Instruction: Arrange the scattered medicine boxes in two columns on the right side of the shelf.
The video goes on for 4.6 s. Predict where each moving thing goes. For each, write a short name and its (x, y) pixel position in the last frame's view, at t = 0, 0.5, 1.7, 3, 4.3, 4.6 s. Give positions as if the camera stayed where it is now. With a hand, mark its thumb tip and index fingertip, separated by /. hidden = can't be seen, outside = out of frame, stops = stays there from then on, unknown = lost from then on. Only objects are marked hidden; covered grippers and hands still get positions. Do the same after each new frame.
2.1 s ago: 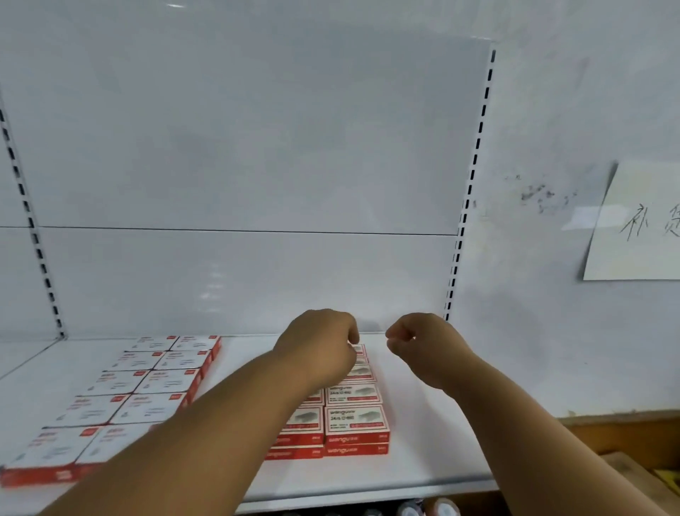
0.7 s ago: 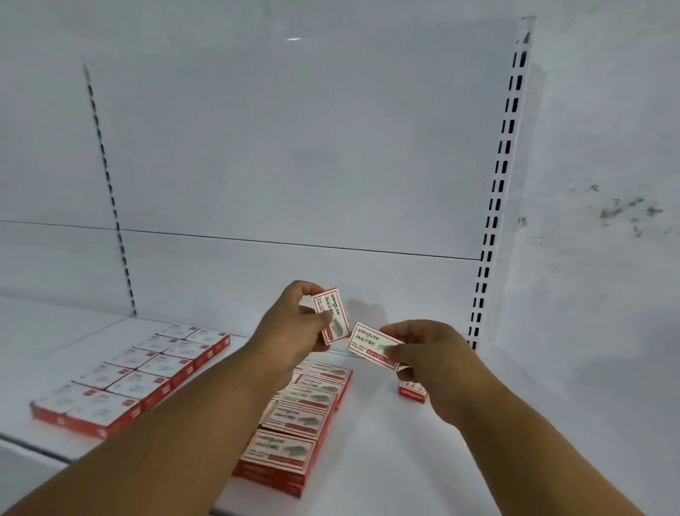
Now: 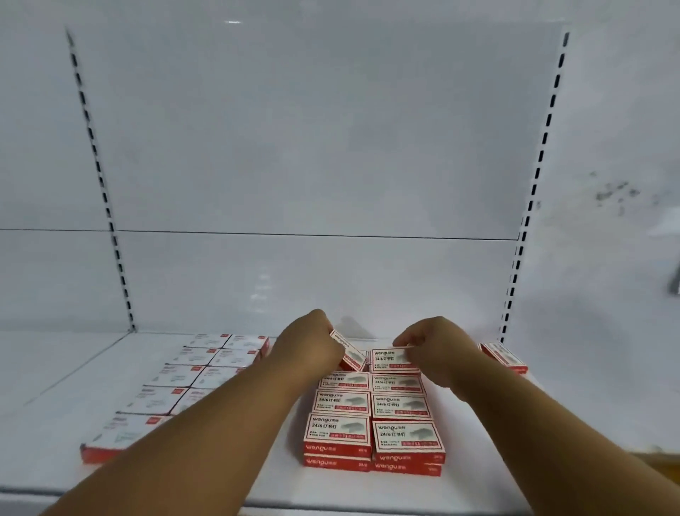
small red and white box: (348, 351) (359, 362) hidden (347, 363) stops
small red and white box: (493, 350) (493, 350) (468, 319) (354, 345) (361, 350) (361, 350)
small red and white box: (511, 363) (511, 363) (496, 341) (381, 349) stops
left hand: (337, 344)/(335, 335) (359, 345)/(346, 325) (447, 334)/(458, 297) (341, 339)/(355, 343) (357, 345)/(374, 339) (358, 340)/(374, 331)
right hand: (412, 351)/(393, 349) (406, 339)/(399, 339) (491, 352)/(486, 326) (392, 348)/(388, 352) (382, 347)/(373, 343) (381, 345)/(376, 339)

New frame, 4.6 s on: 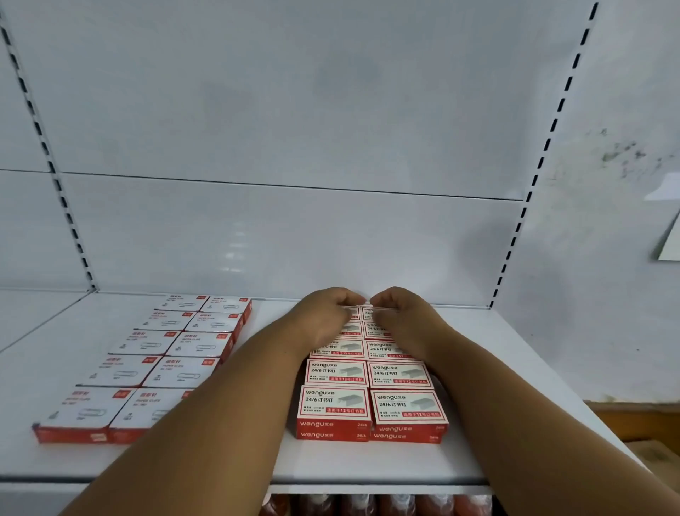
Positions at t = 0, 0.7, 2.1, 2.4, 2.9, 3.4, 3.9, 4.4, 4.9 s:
left hand: (351, 304)/(367, 294) (352, 421)/(339, 381) (346, 422)/(336, 381) (341, 421)/(339, 386) (326, 411)/(326, 389) (315, 359)/(322, 355) (320, 364)/(318, 368) (315, 343)/(330, 354) (314, 346)/(325, 349)
right hand: (375, 308)/(369, 302) (395, 434)/(406, 395) (399, 427)/(403, 393) (399, 428)/(401, 401) (406, 425)/(413, 414) (433, 360)/(418, 375) (428, 362)/(415, 379) (437, 340)/(415, 371) (429, 345)/(406, 372)

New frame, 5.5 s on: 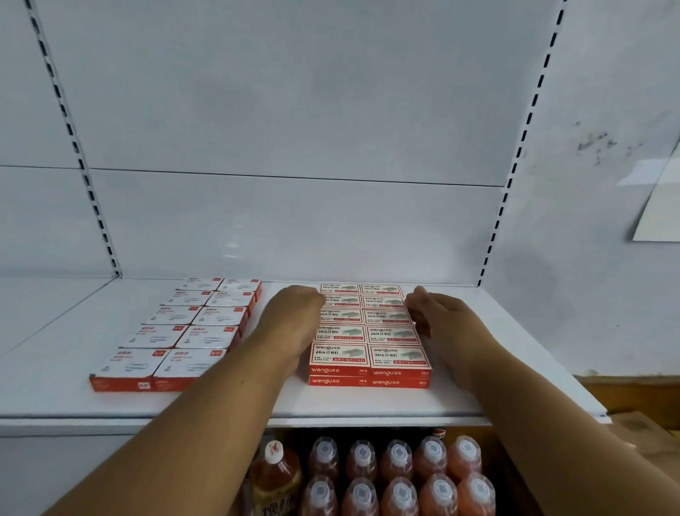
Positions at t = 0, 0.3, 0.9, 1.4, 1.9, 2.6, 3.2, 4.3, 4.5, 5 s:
left hand: (320, 296)/(333, 316) (326, 291)/(338, 310) (328, 280)/(340, 304) (328, 285)/(338, 302) (327, 282)/(312, 301) (319, 288)/(315, 301) (347, 283)/(349, 283) (345, 275)/(349, 273) (323, 265)/(323, 266) (321, 283)/(313, 298)
right hand: (415, 290)/(397, 309) (418, 285)/(401, 306) (413, 274)/(405, 295) (411, 286)/(402, 306) (389, 283)/(405, 308) (391, 289)/(400, 294) (373, 288)/(372, 288) (384, 270)/(380, 280) (400, 270)/(407, 283) (397, 284)/(404, 303)

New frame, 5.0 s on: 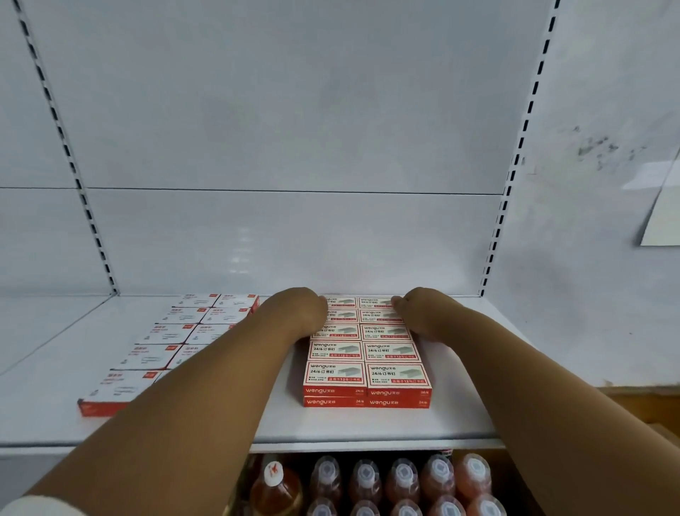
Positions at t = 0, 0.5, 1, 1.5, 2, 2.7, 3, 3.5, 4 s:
left hand: (318, 297)/(311, 313) (319, 289)/(311, 309) (332, 309)/(311, 324) (352, 312)/(355, 298) (348, 309)/(356, 296) (359, 386)/(373, 334) (363, 390)/(376, 330) (330, 390)/(324, 366) (323, 352)/(313, 339)
right hand: (396, 296)/(404, 316) (397, 294)/(405, 308) (381, 316)/(409, 342) (373, 325)/(373, 309) (378, 314)/(376, 315) (385, 401)/(377, 371) (383, 403)/(373, 359) (409, 403)/(425, 386) (412, 353)/(422, 358)

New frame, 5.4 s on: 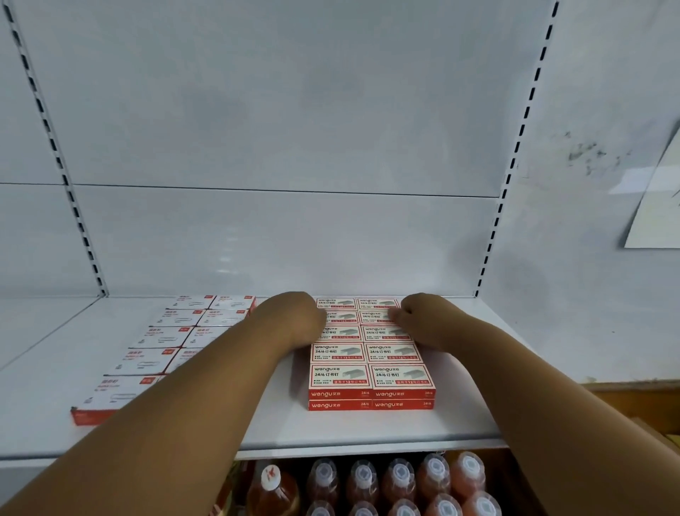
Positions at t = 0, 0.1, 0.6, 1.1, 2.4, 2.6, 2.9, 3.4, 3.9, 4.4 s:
left hand: (320, 306)/(309, 322) (319, 307)/(311, 325) (320, 290)/(305, 305) (347, 294)/(349, 285) (344, 326)/(353, 325) (346, 324)/(354, 318) (347, 325)/(354, 321) (349, 314)/(344, 318) (347, 315)/(348, 316) (367, 390)/(372, 340)
right hand: (387, 307)/(402, 326) (386, 309)/(402, 327) (384, 289)/(403, 304) (372, 293)/(373, 283) (380, 330)/(374, 333) (380, 322)/(374, 321) (380, 315)/(382, 328) (377, 311)/(379, 320) (377, 313)/(374, 320) (393, 397)/(384, 363)

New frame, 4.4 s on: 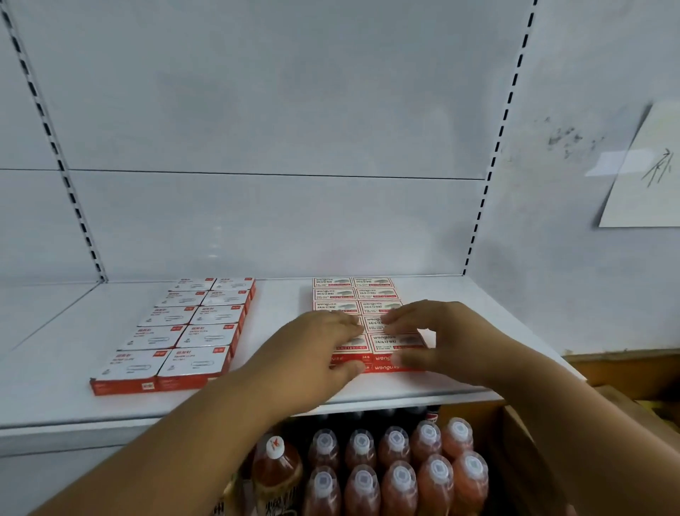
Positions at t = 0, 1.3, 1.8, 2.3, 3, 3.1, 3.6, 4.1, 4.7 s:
left hand: (368, 355)/(371, 312) (357, 363)/(352, 313) (349, 359)/(344, 323) (319, 269)/(331, 291) (331, 267)/(350, 292) (329, 268)/(350, 294) (323, 254)/(327, 267) (337, 256)/(345, 278) (330, 260)/(341, 276)
right hand: (392, 362)/(383, 333) (391, 362)/(383, 328) (389, 346)/(386, 326) (422, 247)/(410, 272) (396, 253)/(378, 288) (395, 254)/(379, 288) (395, 238)/(383, 261) (383, 255)/(372, 285) (399, 240)/(377, 258)

